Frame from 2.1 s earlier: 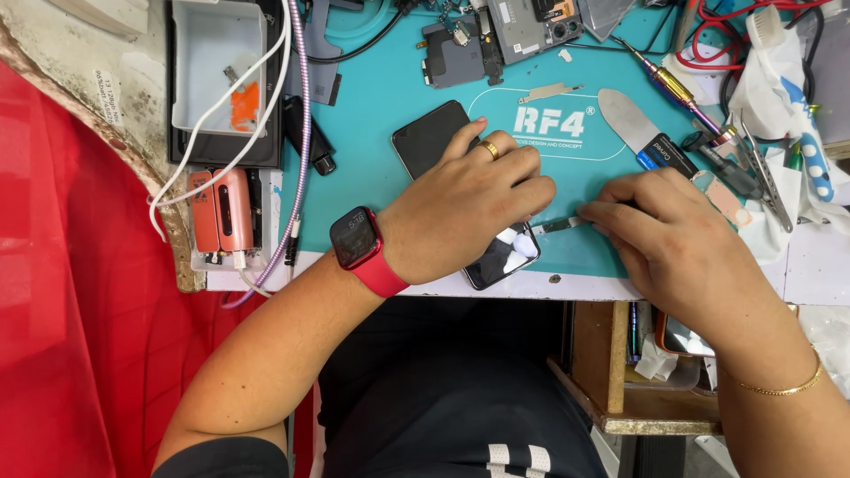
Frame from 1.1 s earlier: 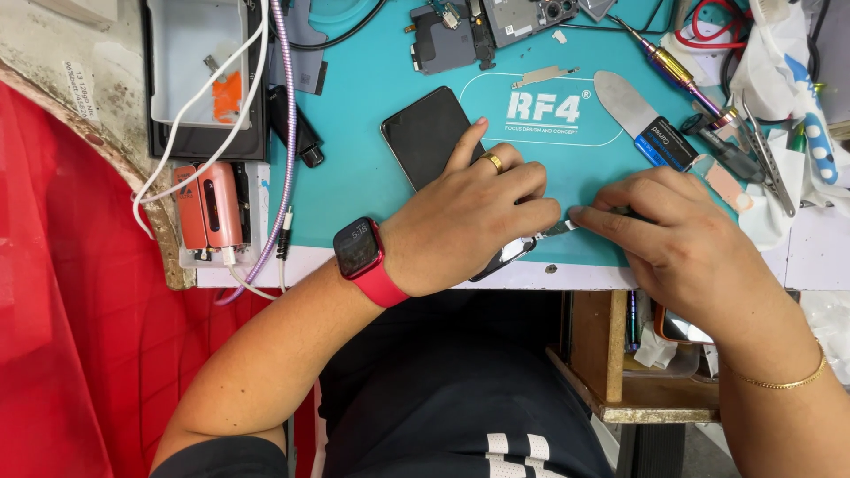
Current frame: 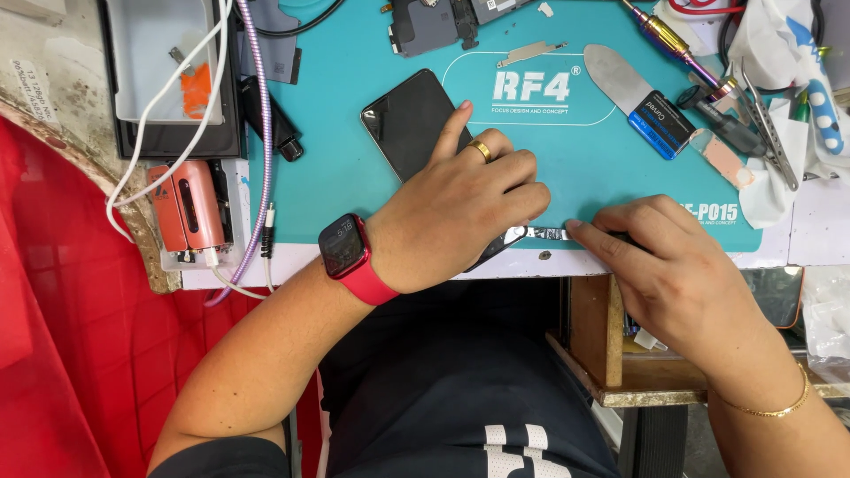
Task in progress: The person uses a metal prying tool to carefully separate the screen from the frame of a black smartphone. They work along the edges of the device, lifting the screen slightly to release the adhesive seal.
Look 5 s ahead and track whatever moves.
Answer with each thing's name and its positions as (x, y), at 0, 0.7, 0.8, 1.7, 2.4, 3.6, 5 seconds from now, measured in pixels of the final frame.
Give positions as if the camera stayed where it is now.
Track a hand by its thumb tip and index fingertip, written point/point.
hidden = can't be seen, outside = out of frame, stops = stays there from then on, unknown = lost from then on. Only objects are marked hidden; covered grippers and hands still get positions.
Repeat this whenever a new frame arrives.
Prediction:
scalpel-like metal prying tool: (558, 234) (555, 241) (555, 241) (557, 243) (558, 247) (557, 235) (542, 254)
right hand: (604, 245)/(569, 224) (608, 257)/(570, 233) (604, 256)/(568, 233) (602, 259)/(573, 235) (602, 254)/(573, 233) (600, 234)/(568, 221) (590, 268)/(558, 247)

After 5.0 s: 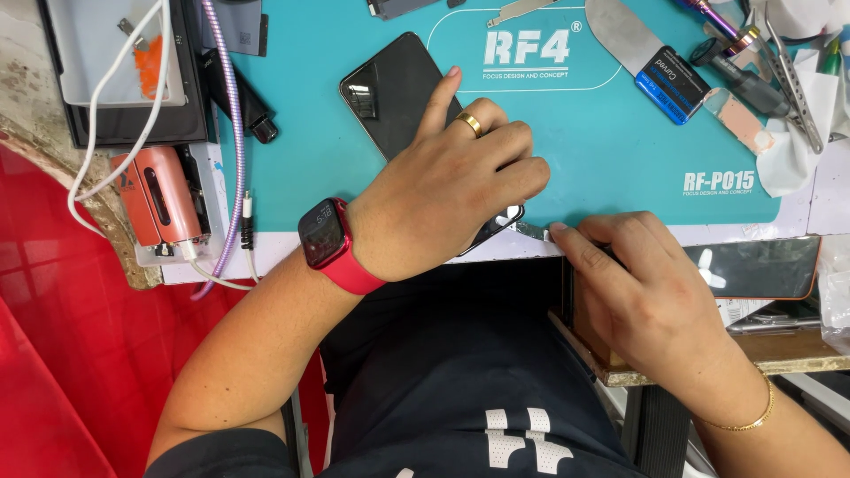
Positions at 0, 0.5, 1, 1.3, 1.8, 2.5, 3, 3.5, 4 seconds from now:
black smartphone: (432, 143) (431, 143) (431, 143) (431, 143) (430, 147) (436, 160) stops
scalpel-like metal prying tool: (541, 234) (533, 240) (532, 241) (532, 240) (541, 230) (564, 208) (559, 210) (556, 215) (550, 226)
left hand: (464, 161)/(513, 186) (468, 162)/(514, 186) (467, 160)/(512, 187) (465, 161)/(512, 188) (459, 268)/(522, 179) (527, 149)/(526, 174) (508, 142)/(530, 173) stops
right hand: (592, 247)/(557, 225) (584, 258)/(549, 235) (578, 259)/(547, 236) (579, 260)/(546, 236) (588, 247)/(557, 223) (619, 218)/(579, 200) (631, 221)/(576, 201) (618, 226)/(574, 207) (605, 233)/(568, 216)

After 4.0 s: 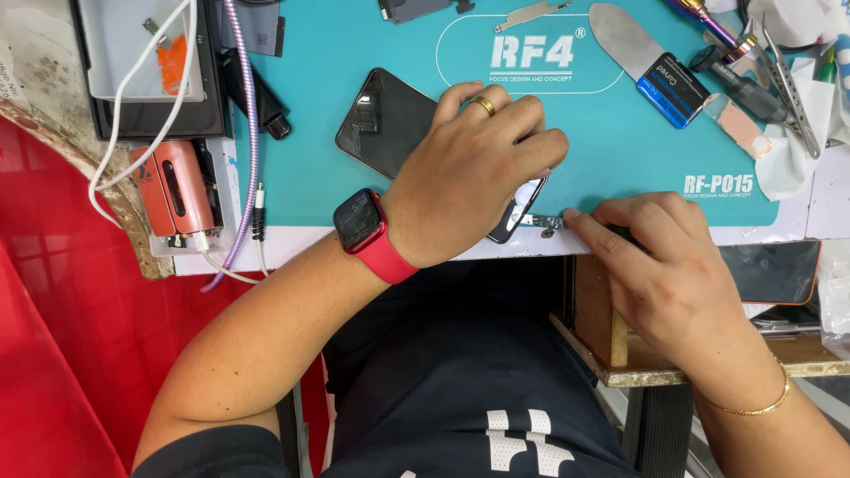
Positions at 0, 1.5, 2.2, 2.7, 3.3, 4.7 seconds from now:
black smartphone: (444, 157) (442, 156) (442, 155) (444, 156) (447, 190) (454, 190)
scalpel-like metal prying tool: (552, 223) (542, 238) (538, 244) (543, 242) (577, 190) (585, 204)
left hand: (512, 141)/(533, 171) (510, 143)/(531, 172) (510, 144)/(531, 171) (485, 249)/(526, 156) (545, 201)/(528, 104) (509, 142)/(546, 175)
right hand: (606, 231)/(570, 213) (612, 244)/(558, 230) (604, 251)/(554, 233) (603, 250)/(560, 230) (638, 204)/(593, 183) (641, 223)/(602, 199)

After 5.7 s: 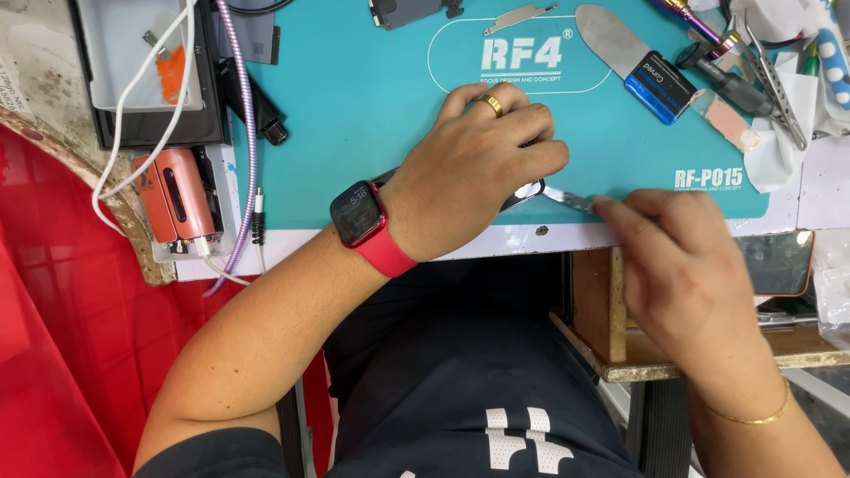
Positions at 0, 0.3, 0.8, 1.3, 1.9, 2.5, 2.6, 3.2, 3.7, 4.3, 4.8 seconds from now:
black smartphone: (448, 191) (446, 185) (446, 197) (474, 193) (476, 192) (476, 192) (475, 193) (472, 192) (469, 190) stops
scalpel-like metal prying tool: (582, 203) (635, 270) (553, 250) (558, 168) (533, 190) (532, 192) (531, 191) (528, 188) (511, 157) (493, 121) (488, 110)
left hand: (493, 145)/(538, 171) (480, 216)/(456, 118) (424, 276)/(437, 245) (509, 272)/(500, 255) (508, 312)/(486, 163) (508, 307)/(484, 156) (510, 307)/(484, 155) (508, 299)/(486, 158) (503, 291)/(487, 159) (500, 284)/(484, 165) (500, 282)/(482, 167)
right hand: (637, 227)/(602, 200) (644, 261)/(632, 250) (560, 249)/(555, 244) (570, 181)/(566, 186) (550, 201)/(549, 215) (546, 204)/(547, 221) (546, 204)/(547, 221) (541, 200)/(545, 215) (522, 167)/(526, 180) (503, 131)/(507, 139) (498, 122)/(502, 128)

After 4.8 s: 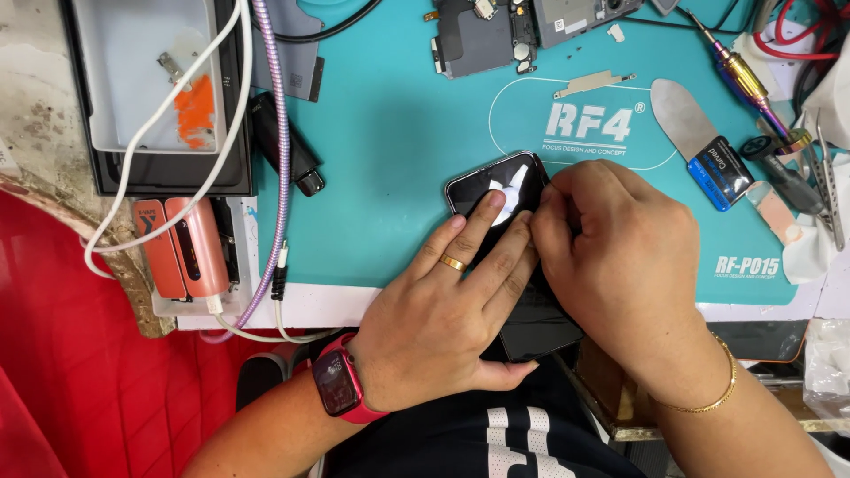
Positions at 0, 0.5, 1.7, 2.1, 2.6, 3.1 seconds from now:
scalpel-like metal prying tool: (547, 179) (555, 209) (564, 241) (566, 254) (546, 184) (555, 210)
right hand: (557, 194)/(559, 200) (570, 224)/(572, 235) (580, 258)/(584, 277) (584, 269)/(586, 285) (562, 202)/(566, 220) (576, 226)/(577, 245)

